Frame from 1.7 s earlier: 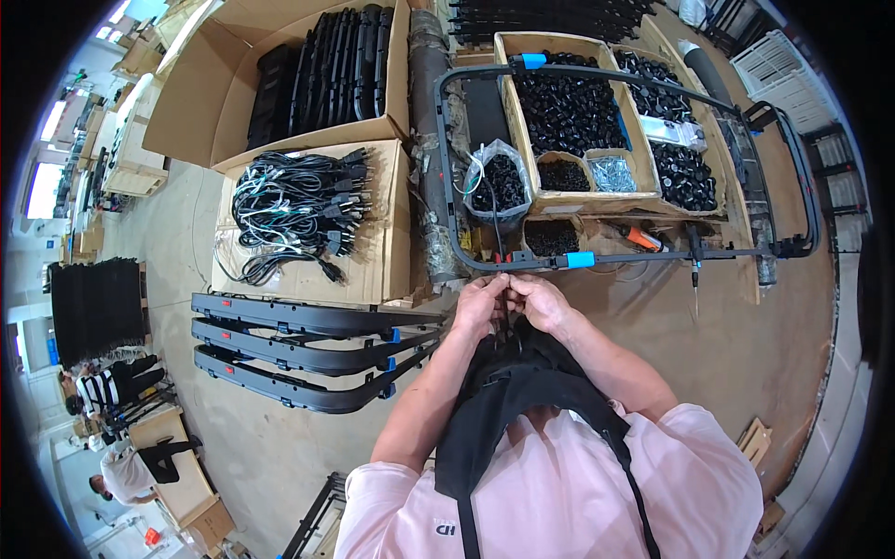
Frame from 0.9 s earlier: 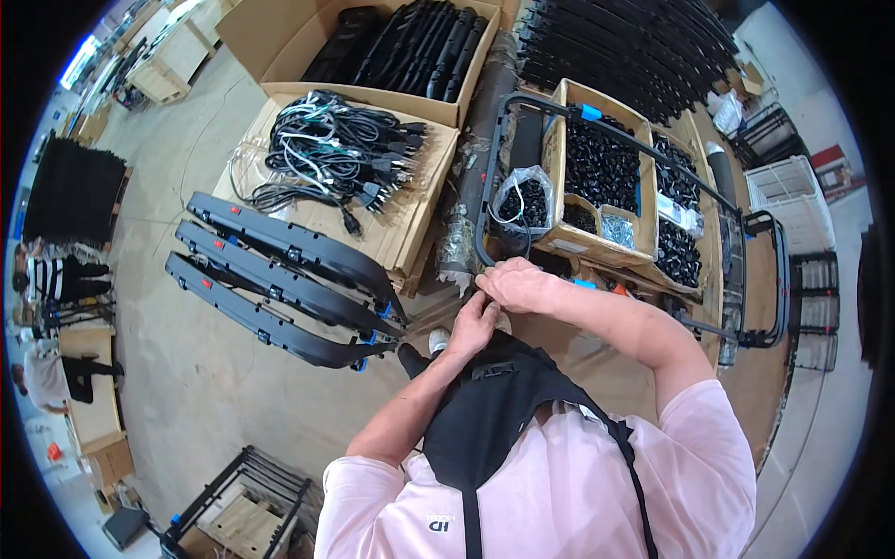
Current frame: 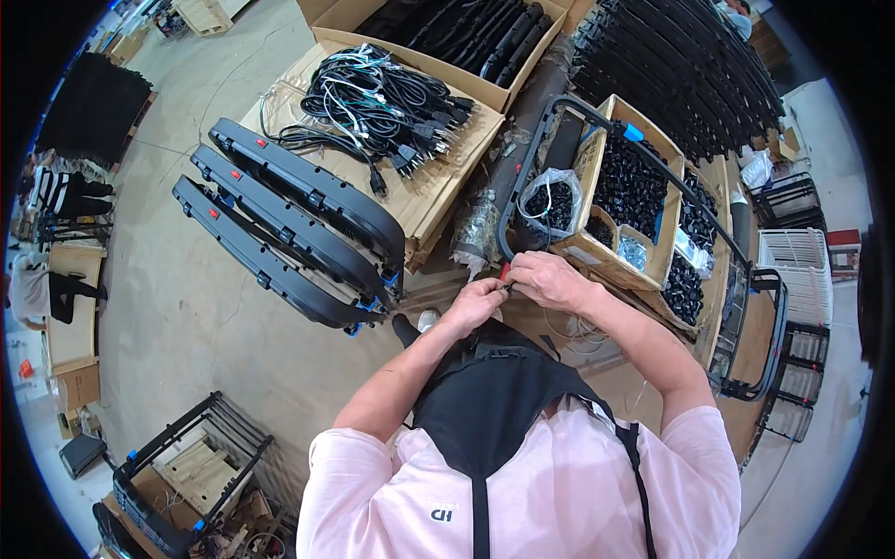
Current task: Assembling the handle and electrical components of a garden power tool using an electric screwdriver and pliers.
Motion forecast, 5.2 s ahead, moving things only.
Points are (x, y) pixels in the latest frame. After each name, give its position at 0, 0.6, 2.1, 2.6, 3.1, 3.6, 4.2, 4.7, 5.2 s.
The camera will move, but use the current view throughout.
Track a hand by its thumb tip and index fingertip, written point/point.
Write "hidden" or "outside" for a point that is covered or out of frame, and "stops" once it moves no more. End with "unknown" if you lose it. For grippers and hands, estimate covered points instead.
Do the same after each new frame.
red-handled pliers: (505, 273) hidden (516, 328) (517, 321) (524, 325) (523, 322) (524, 309) (511, 309) (512, 312)
black power cord: (506, 286) (501, 288) (488, 293) (477, 281) (472, 271) (471, 283) (469, 297) stops
left hand: (507, 294)/(510, 293) (503, 292)/(508, 298) (503, 297)/(506, 305) (499, 291)/(500, 302) (497, 287)/(498, 290) (526, 245)/(513, 242) (541, 249)/(525, 244) stops
right hand: (520, 289)/(516, 281) (515, 290)/(514, 285) (511, 345)/(526, 323) (511, 344)/(526, 311) (510, 357)/(531, 307) (504, 351)/(529, 305) (497, 327)/(521, 295) (490, 326)/(521, 295) (497, 339)/(510, 311)

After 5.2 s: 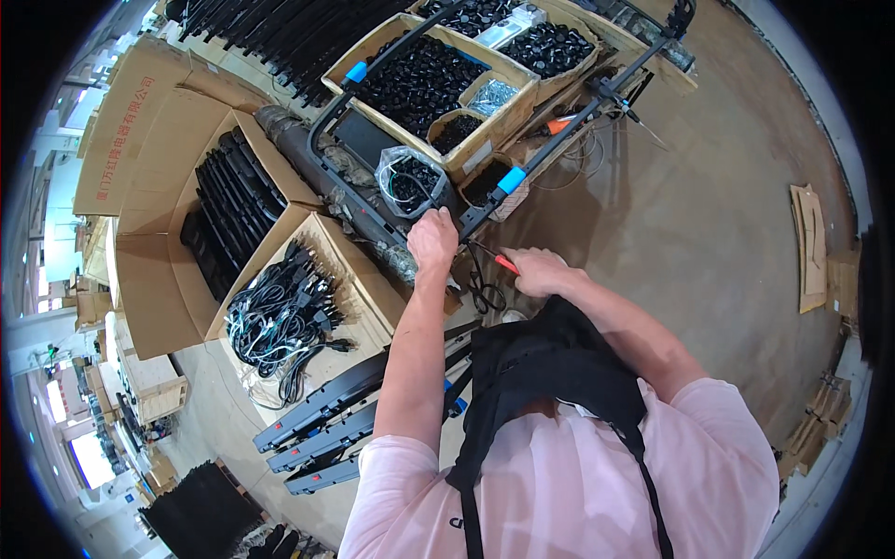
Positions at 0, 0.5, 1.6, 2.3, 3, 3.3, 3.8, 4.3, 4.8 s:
red-handled pliers: (499, 260) (515, 267) (482, 235) stops
black vented plastic cover: hidden hidden hidden (214, 218) (344, 177) (377, 180) (378, 182) (367, 174) (367, 174)
left hand: (444, 209)/(438, 224) (443, 209)/(439, 228) (316, 222)/(314, 224) (226, 228)/(222, 236) (356, 225)/(344, 226) (403, 229)/(379, 234) (403, 234)/(379, 238) (476, 166)/(473, 163) (491, 215)/(501, 200)
right hand: (524, 280)/(504, 255) (538, 288)/(525, 271) (485, 268)/(486, 270) (608, 205)/(606, 208) (434, 155)/(432, 153) (432, 202)/(430, 191) (432, 206)/(431, 195) (555, 125)/(551, 135) (573, 175)/(571, 184)

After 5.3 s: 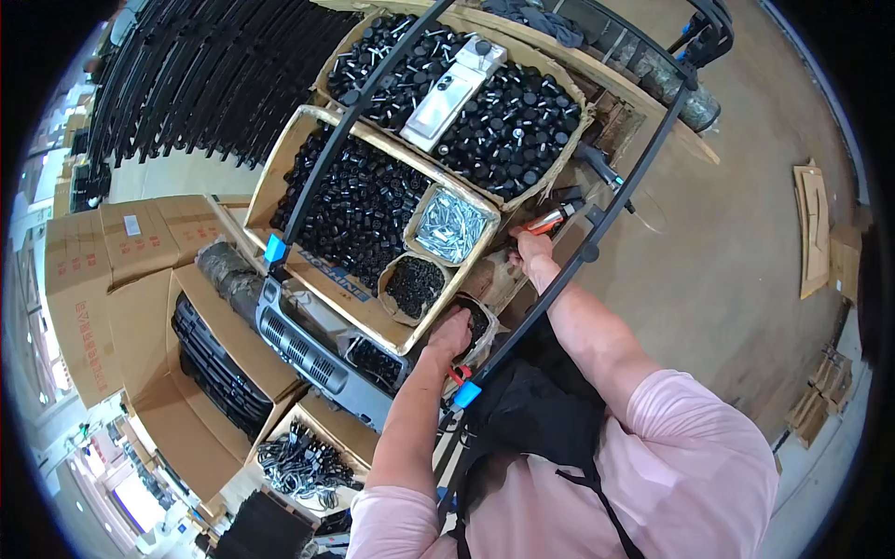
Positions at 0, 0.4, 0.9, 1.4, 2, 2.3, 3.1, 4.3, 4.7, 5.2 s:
black vented plastic cover: (330, 373) (330, 373) (330, 373) (330, 373) (330, 373) (330, 373) (330, 373) (345, 362) (357, 367) (353, 369)
orange power screwdriver: (548, 221) (559, 237) (562, 301) (583, 376) (486, 423) (455, 414) (320, 398) (306, 400) (304, 399) (330, 394)
handful of small black screws: hidden (470, 327) (454, 341) (432, 356) (449, 377) (446, 397) hidden hidden hidden (406, 409)
left hand: (466, 328)/(466, 321) (470, 320)/(469, 320) (463, 320)/(467, 333) (422, 334)/(435, 344) (423, 362)/(436, 352) (413, 389)/(420, 382) (352, 400)/(350, 386) (349, 385)/(339, 378) (349, 384)/(341, 376) (383, 404)/(387, 392)
right hand: (513, 228)/(518, 235) (537, 238)/(534, 230) (562, 314)/(550, 296) (568, 391)/(554, 337) (476, 416)/(438, 407) (461, 414)/(419, 399) (330, 418)/(298, 391) (320, 411)/(299, 398) (319, 411)/(297, 397) (332, 422)/(301, 388)

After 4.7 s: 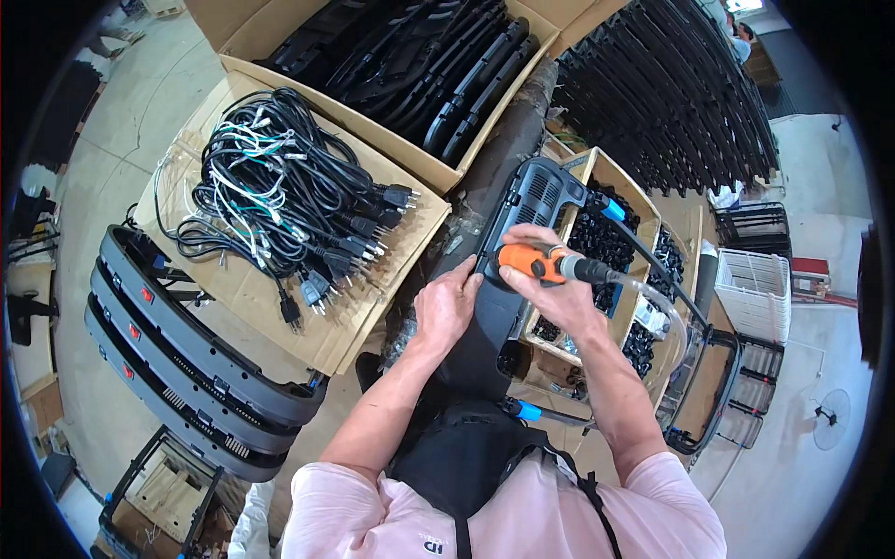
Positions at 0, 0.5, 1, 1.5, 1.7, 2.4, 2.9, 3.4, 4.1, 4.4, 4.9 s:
orange power screwdriver: (537, 263) (622, 346) (610, 422) (589, 445) (579, 453) (578, 439) (565, 437) (542, 426) (559, 426) stops
handful of small black screws: hidden (501, 367) (508, 421) (497, 426) (494, 424) hidden hidden hidden (464, 424) (466, 420) (464, 415)
left hand: (477, 276)/(471, 258) (501, 341)/(516, 341) (515, 397)/(523, 394) (497, 397)/(507, 406) (496, 399)/(509, 404) (482, 391)/(489, 380) (476, 376)/(493, 359) (478, 373)/(489, 357) (465, 401)/(476, 402) (470, 397)/(481, 400) (464, 390)/(474, 396)
right hand: (507, 275)/(515, 236) (599, 349)/(618, 307) (590, 427)/(608, 392) (564, 452)/(584, 419) (554, 459)/(575, 429) (551, 442)/(571, 414) (540, 441)/(556, 412) (521, 434)/(528, 409) (531, 434)/(534, 406) (537, 443)/(549, 409) (534, 443)/(547, 406)

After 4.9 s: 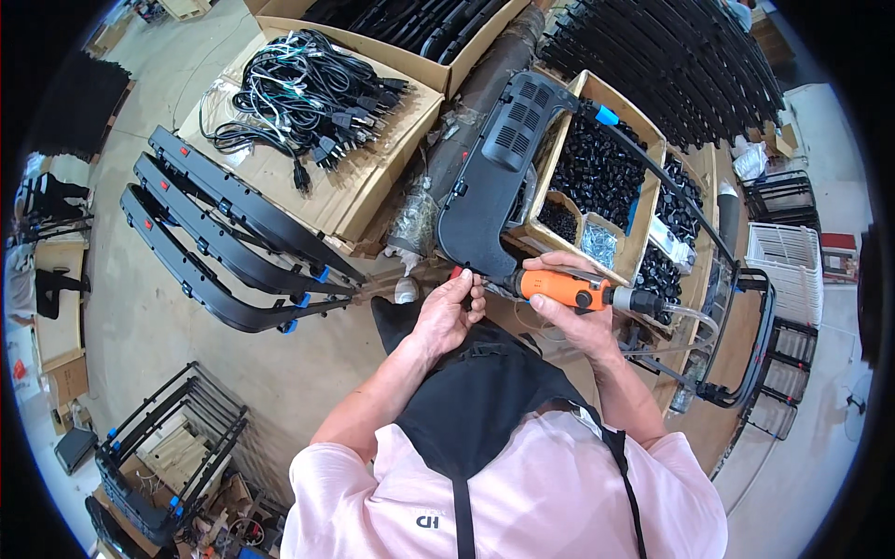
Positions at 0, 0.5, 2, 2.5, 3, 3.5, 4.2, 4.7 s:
orange power screwdriver: (566, 291) (549, 290) (529, 274) (546, 241) (538, 231) (535, 224) (499, 208) (484, 217)
handful of small black screws: (467, 302) (466, 298) hidden hidden (447, 257) (453, 247) hidden hidden
left hand: (467, 272)/(478, 280) (461, 268)/(477, 273) (440, 251)/(447, 264) (445, 239)/(454, 247) (442, 224)/(457, 233) (450, 213)/(465, 223) (466, 236)/(482, 244) (468, 243)/(474, 255)
right hand: (536, 303)/(546, 258) (519, 303)/(528, 262) (492, 281)/(497, 243) (511, 253)/(525, 209) (505, 244)/(518, 201) (500, 235)/(515, 195) (469, 217)/(478, 183) (458, 225)/(461, 195)

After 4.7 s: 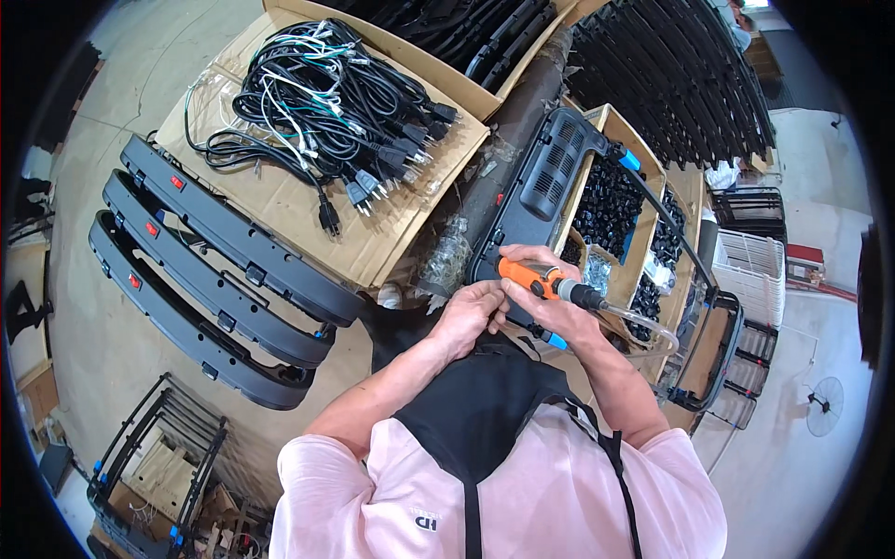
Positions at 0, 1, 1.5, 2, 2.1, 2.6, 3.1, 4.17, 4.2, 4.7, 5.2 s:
orange power screwdriver: (536, 279) (671, 239) (684, 177) (655, 149) (653, 148) (647, 142) (668, 142) (624, 107) (624, 107) (647, 116) (646, 125)
handful of small black screws: hidden (574, 227) (601, 195) (588, 193) (588, 193) (590, 184) (588, 162) (591, 180) (590, 180) (576, 164) (562, 153)
left hand: (502, 289)/(508, 302) (575, 198)/(583, 206) (595, 170)/(607, 181) (589, 172)/(597, 177) (587, 171)/(595, 176) (588, 161)/(595, 167) (579, 137)/(588, 141) (590, 158)/(599, 162) (589, 158)/(598, 162) (565, 137)/(576, 143) (549, 129)/(560, 129)
right hand: (508, 284)/(514, 253) (652, 242)/(662, 210) (669, 173)/(674, 154) (639, 148)/(642, 130) (638, 147)/(640, 130) (635, 145)/(634, 127) (652, 144)/(651, 122) (611, 117)/(610, 104) (611, 117)/(610, 104) (630, 120)/(627, 97) (630, 130)/(626, 103)

